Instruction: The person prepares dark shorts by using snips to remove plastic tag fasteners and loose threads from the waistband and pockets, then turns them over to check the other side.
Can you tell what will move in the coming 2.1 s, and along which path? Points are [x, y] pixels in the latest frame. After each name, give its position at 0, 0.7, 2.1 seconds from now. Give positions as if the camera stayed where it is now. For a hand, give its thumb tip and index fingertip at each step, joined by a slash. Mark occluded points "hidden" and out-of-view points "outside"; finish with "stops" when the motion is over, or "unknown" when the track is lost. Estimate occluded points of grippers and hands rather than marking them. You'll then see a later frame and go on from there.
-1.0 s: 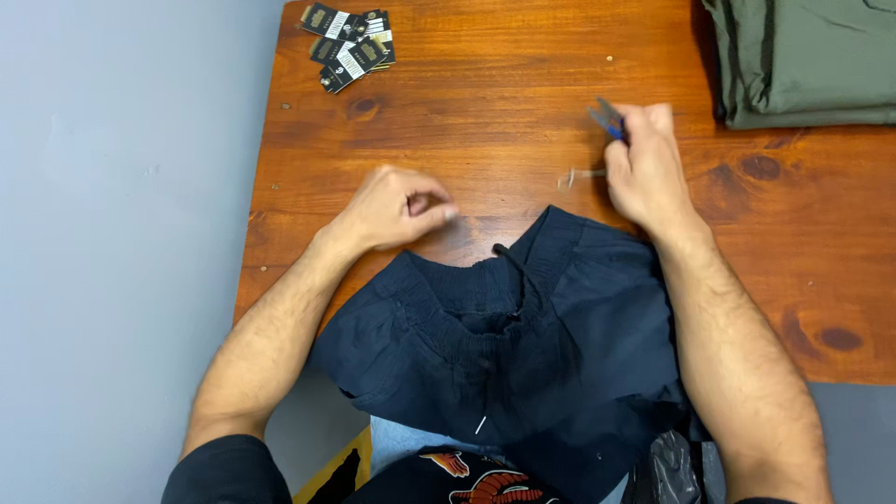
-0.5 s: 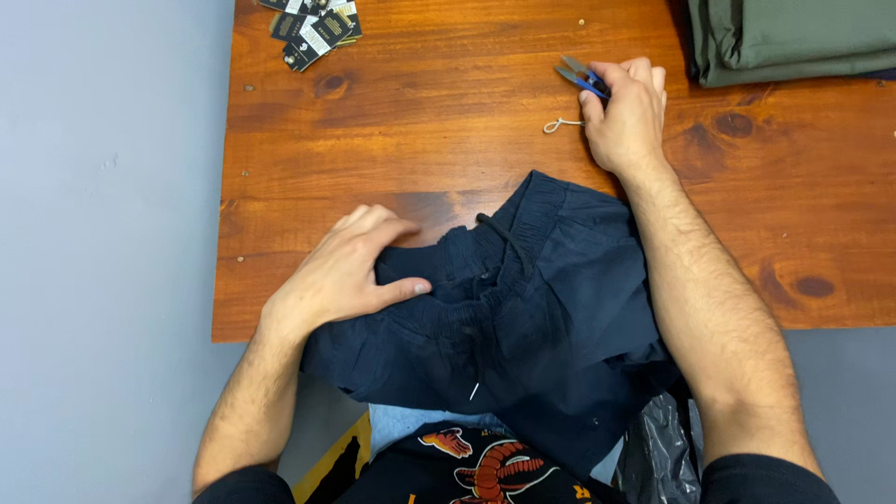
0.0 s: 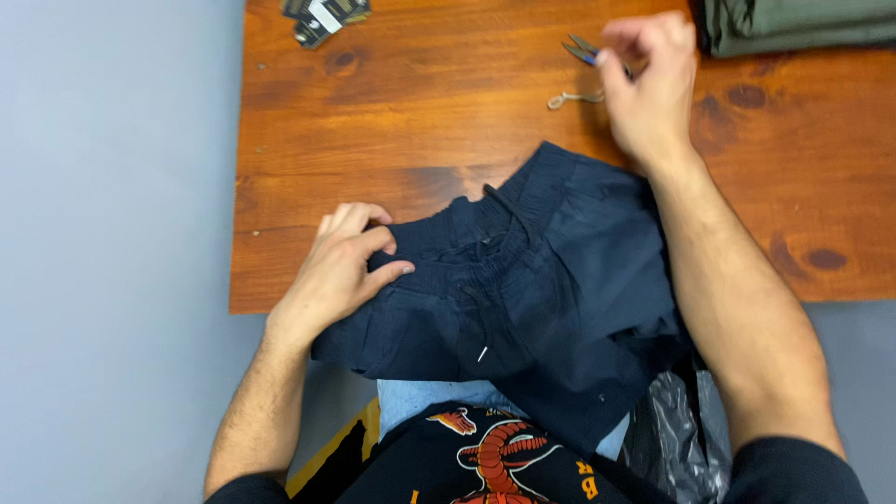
dark navy shorts: [511, 291] [531, 229] [530, 244]
left hand: [413, 279]/[390, 263] [406, 139]/[392, 136] [416, 173]/[391, 135]
right hand: [602, 70]/[602, 51] [629, 110]/[661, 78] [579, 140]/[586, 124]

